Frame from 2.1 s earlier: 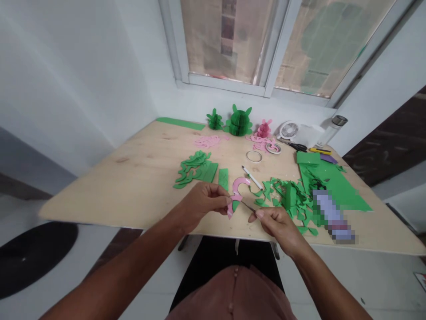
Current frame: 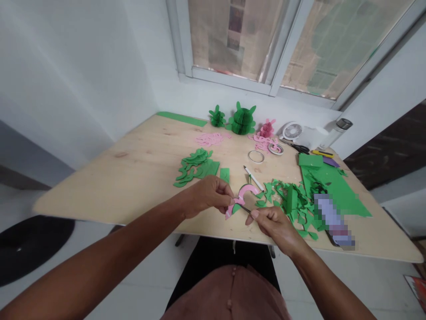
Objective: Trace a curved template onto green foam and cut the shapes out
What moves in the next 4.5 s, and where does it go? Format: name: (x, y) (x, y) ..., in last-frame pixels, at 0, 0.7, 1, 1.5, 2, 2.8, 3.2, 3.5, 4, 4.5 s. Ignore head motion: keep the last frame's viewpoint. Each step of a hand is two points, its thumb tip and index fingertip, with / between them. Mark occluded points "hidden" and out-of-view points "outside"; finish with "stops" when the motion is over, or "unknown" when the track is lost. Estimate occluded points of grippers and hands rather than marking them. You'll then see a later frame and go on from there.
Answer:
small thread snips: (248, 211) (248, 209) (249, 208) (252, 208) (254, 207) (255, 206) (265, 192) (258, 195) (252, 196) (258, 194)
pink curved template: (239, 197) (239, 196) (240, 195) (244, 196) (248, 196) (248, 195) (242, 189) (244, 193) (241, 194) (240, 190)
left hand: (236, 206)/(234, 205) (237, 204)/(235, 205) (238, 202)/(236, 203) (242, 202)/(239, 203) (246, 201)/(241, 203) (246, 200)/(243, 202) (241, 196)/(237, 199) (247, 198)/(243, 203) (247, 188)/(242, 194) (245, 186)/(241, 192)
right hand: (251, 211)/(245, 228) (251, 210)/(247, 227) (252, 210)/(247, 226) (256, 209)/(251, 226) (258, 210)/(252, 225) (261, 208)/(254, 226) (264, 201)/(256, 206) (246, 197)/(245, 205) (242, 199)/(241, 204) (249, 198)/(247, 201)

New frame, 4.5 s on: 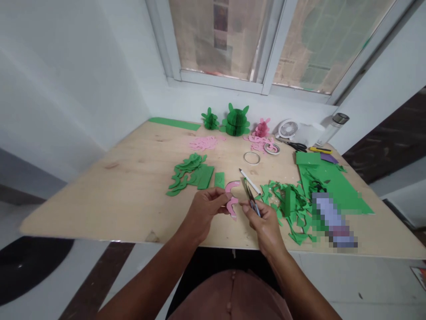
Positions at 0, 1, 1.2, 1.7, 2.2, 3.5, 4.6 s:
pink curved template: (232, 199) (233, 202) (234, 203) (232, 205) (233, 206) (234, 203) (203, 184)
left hand: (236, 195)/(232, 200) (238, 197)/(234, 203) (239, 198)/(235, 202) (234, 195)/(232, 198) (234, 195)/(232, 198) (234, 198)/(232, 203) (204, 180)/(200, 183)

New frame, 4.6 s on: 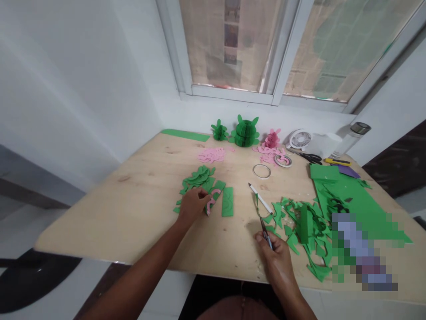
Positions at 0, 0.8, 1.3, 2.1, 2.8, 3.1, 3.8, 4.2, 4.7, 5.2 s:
small thread snips: (265, 232) (266, 233) (265, 233) (265, 233) (260, 237) (259, 248) (268, 253) (268, 256) (265, 252) (258, 249)
pink curved template: (212, 201) (211, 197) (212, 198) (212, 198) (212, 198) (212, 198) (214, 198) (201, 197) (186, 200) (186, 200)
green curved cutout: hidden hidden (201, 201) (202, 204) (239, 229) (244, 236) (255, 238) (253, 241) (252, 238) (245, 240)
left hand: (213, 197)/(209, 200) (210, 191)/(203, 200) (199, 198)/(197, 204) (197, 203)/(196, 207) (238, 238)/(233, 223) (243, 254)/(238, 238) (212, 214)/(209, 214) (198, 213)/(195, 211) (223, 239)/(224, 233) (245, 244)/(241, 242)
right hand: (257, 235)/(255, 242) (256, 236)/(254, 243) (257, 236)/(254, 242) (257, 236)/(255, 244) (250, 238)/(245, 241) (247, 251)/(246, 261) (259, 254)/(256, 257) (258, 259)/(257, 262) (257, 257)/(256, 263) (246, 253)/(248, 259)

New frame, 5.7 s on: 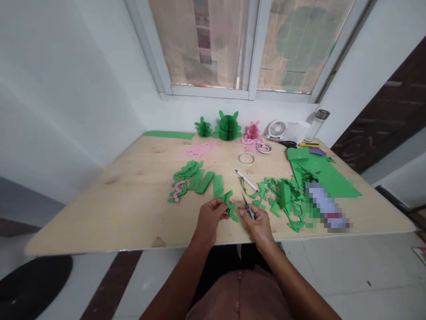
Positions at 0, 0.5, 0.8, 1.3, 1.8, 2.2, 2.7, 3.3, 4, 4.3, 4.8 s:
small thread snips: (248, 208) (245, 202) (242, 203) (246, 192) (246, 192) (249, 190) (250, 191) (249, 190) (248, 189) (245, 189) (231, 185)
green curved cutout: (230, 206) (234, 205) (234, 204) (234, 199) (236, 197) (237, 195) (238, 195) (238, 195) (237, 194) (235, 195) (225, 193)
green foam rectangle: (218, 186) (218, 186) (218, 186) (218, 186) (218, 186) (222, 190) (224, 194) (226, 194) (225, 192) (219, 195) (219, 202)
left hand: (232, 205)/(230, 209) (232, 207)/(232, 213) (232, 204)/(233, 208) (231, 196)/(229, 199) (216, 193)/(217, 192) (223, 203)/(225, 199) (224, 196)/(220, 193) (225, 193)/(223, 189) (227, 192)/(225, 194) (225, 190)/(223, 193) (226, 187)/(234, 193)
right hand: (238, 213)/(237, 214) (236, 205)/(236, 210) (234, 203)/(235, 210) (238, 194)/(236, 200) (238, 195)/(240, 201) (240, 194)/(242, 200) (241, 193)/(243, 199) (241, 194)/(244, 201) (240, 193)/(242, 200) (238, 194)/(241, 199) (236, 192)/(238, 196)

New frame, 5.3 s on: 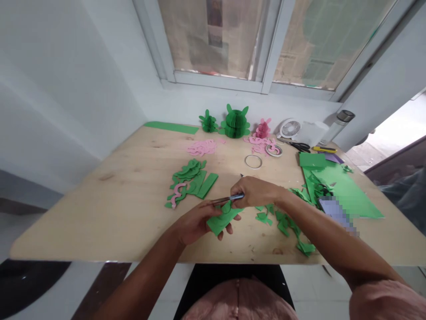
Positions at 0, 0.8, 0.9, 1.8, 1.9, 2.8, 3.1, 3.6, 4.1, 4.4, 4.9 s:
small thread snips: (229, 198) (254, 187) (253, 188) (252, 190) (250, 189) (251, 192) (251, 193) stops
green curved cutout: (227, 211) (233, 203) (234, 206) (237, 204) (236, 203) (238, 213) (237, 214) (237, 215) (235, 218) (234, 217) (235, 214)
green foam rectangle: (222, 220) (230, 207) (231, 211) (236, 210) (236, 210) (237, 212) (236, 213) (235, 216) (233, 219) (232, 218) (234, 215)
left hand: (227, 210)/(238, 206) (235, 207)/(234, 207) (236, 207)/(235, 212) (242, 218)/(243, 205) (242, 218)/(242, 200) (240, 212)/(239, 208) (238, 211)/(238, 208) (238, 209)/(237, 208) (234, 204)/(235, 211) (231, 203)/(232, 209) (233, 207)/(233, 209)
right hand: (236, 206)/(242, 208) (240, 193)/(248, 201) (240, 194)/(251, 203) (238, 195)/(249, 205) (240, 195)/(249, 206) (239, 199)/(249, 208) (239, 200)/(250, 209) (237, 200)/(245, 209) (236, 203)/(248, 215) (236, 204)/(243, 215) (237, 203)/(245, 213)

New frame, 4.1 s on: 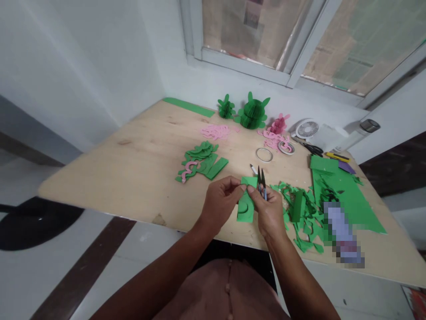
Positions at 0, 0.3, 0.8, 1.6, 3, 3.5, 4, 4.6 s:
small thread snips: (262, 183) (261, 184) (261, 184) (263, 185) (263, 188) (256, 197) (250, 205) (247, 204)
green curved cutout: (245, 201) (244, 199) (245, 198) (241, 191) hidden hidden hidden hidden
green foam rectangle: (247, 199) (246, 198) (247, 196) (248, 195) (248, 199) (240, 192) (229, 181) (232, 176)
left hand: (247, 187)/(246, 193) (244, 186)/(244, 192) (245, 190)/(244, 192) (241, 192)/(240, 197) (245, 197)/(241, 202) (240, 196)/(235, 199) (232, 189)/(225, 189) (240, 185)/(235, 183)
right hand: (248, 187)/(256, 201) (248, 188)/(252, 200) (249, 188)/(253, 199) (255, 185)/(259, 200) (256, 191)/(258, 204) (245, 197)/(250, 210) (253, 200)/(241, 206) (251, 197)/(241, 210)

